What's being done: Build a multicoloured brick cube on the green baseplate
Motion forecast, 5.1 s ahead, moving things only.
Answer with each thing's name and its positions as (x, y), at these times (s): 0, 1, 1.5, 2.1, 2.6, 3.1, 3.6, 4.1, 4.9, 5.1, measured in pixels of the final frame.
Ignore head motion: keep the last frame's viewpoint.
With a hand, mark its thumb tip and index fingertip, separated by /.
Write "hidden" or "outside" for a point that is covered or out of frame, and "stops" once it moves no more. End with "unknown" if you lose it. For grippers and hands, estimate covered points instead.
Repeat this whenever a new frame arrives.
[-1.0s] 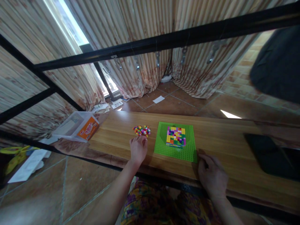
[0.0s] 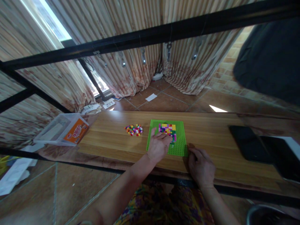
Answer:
left hand: (171, 139)/(171, 144) (167, 142)/(170, 141) (130, 142)/(132, 141) (139, 136)/(142, 136) (142, 137)/(144, 139) (168, 136)/(171, 136) (169, 136)/(172, 133) (169, 136)/(173, 133) (136, 139)/(138, 136) (136, 137)/(137, 137)

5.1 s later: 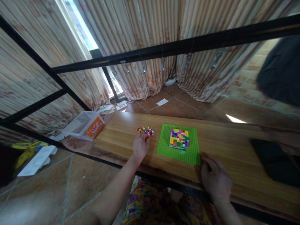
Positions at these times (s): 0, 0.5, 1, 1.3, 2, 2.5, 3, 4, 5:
small red brick: (149, 136) (157, 139) (180, 141) (181, 135) (180, 134) hidden hidden hidden hidden
small toy brick: hidden hidden hidden hidden hidden hidden hidden (143, 136) (169, 137)
left hand: (147, 139)/(148, 138) (156, 140)/(157, 141) (180, 142)/(182, 143) (179, 141)/(182, 139) (179, 140)/(181, 137) (178, 140)/(181, 138) (180, 138)/(183, 138) (143, 139)/(146, 138) (167, 138)/(169, 139)

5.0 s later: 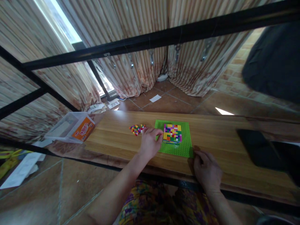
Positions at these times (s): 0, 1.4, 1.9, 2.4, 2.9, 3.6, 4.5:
small toy brick: (162, 134) (171, 133) (171, 133) hidden hidden hidden hidden
left hand: (160, 135)/(162, 136) (170, 135)/(170, 139) (170, 136)/(171, 139) (171, 140)/(174, 137) (167, 141)/(171, 132) (180, 149)/(181, 137) (142, 134)/(144, 133)

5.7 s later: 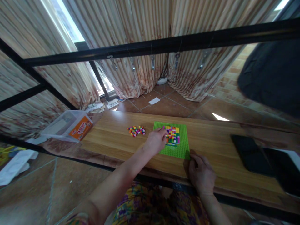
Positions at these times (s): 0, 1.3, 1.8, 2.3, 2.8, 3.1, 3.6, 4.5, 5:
small pink brick: hidden hidden hidden hidden hidden hidden (138, 139) (164, 163) (150, 164)
left hand: (164, 136)/(167, 137) (168, 137)/(173, 130) (167, 139)/(172, 130) (142, 142)/(145, 135) (135, 137)/(135, 136) (136, 139)/(137, 139) (138, 141)/(137, 142) (166, 167)/(167, 171) (152, 164)/(150, 166)
right hand: (193, 159)/(190, 156) (193, 160)/(189, 156) (193, 159)/(190, 156) (193, 160)/(191, 156) (193, 160)/(191, 157) (193, 159)/(191, 156) (193, 159)/(191, 156) (166, 165)/(164, 164) (158, 160)/(156, 162)

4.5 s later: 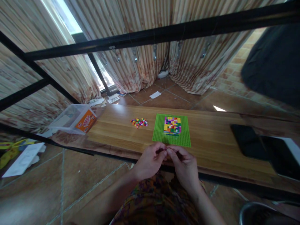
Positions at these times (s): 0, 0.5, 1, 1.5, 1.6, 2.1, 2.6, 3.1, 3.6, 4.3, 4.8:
small pink brick: (166, 149) (153, 150) (137, 143) (160, 125) (164, 123) (168, 123) (169, 124) hidden hidden hidden hidden
left hand: (168, 152)/(169, 155) (154, 150)/(153, 152) (138, 143)/(138, 144) (158, 126)/(162, 127) (162, 125)/(166, 126) (167, 125)/(167, 128) (168, 125)/(168, 128) (166, 125)/(165, 121) (168, 125)/(168, 122) (167, 127)/(166, 125) (138, 134)/(140, 131)
right hand: (168, 150)/(166, 149) (160, 147)/(158, 149) (146, 133)/(144, 131) (182, 145)/(180, 143) (187, 144)/(185, 143) (186, 145)/(184, 143) stops

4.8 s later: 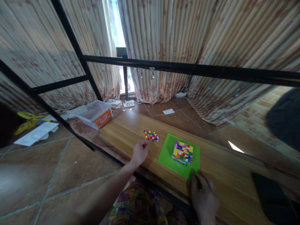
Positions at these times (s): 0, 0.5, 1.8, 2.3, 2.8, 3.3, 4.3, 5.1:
small orange-yellow brick: hidden hidden (170, 173) (174, 174) (180, 153) stops
left hand: (148, 146)/(150, 144) (151, 140)/(148, 137) (171, 174)/(171, 166) (172, 174)/(172, 168) (154, 155)/(155, 152) (154, 156)/(156, 154) stops
right hand: (194, 178)/(195, 175) (195, 179)/(196, 175) (173, 172)/(169, 172) (177, 172)/(173, 173) (181, 154)/(179, 155) (180, 153)/(179, 155) (183, 159)/(181, 155) (184, 162)/(179, 154)

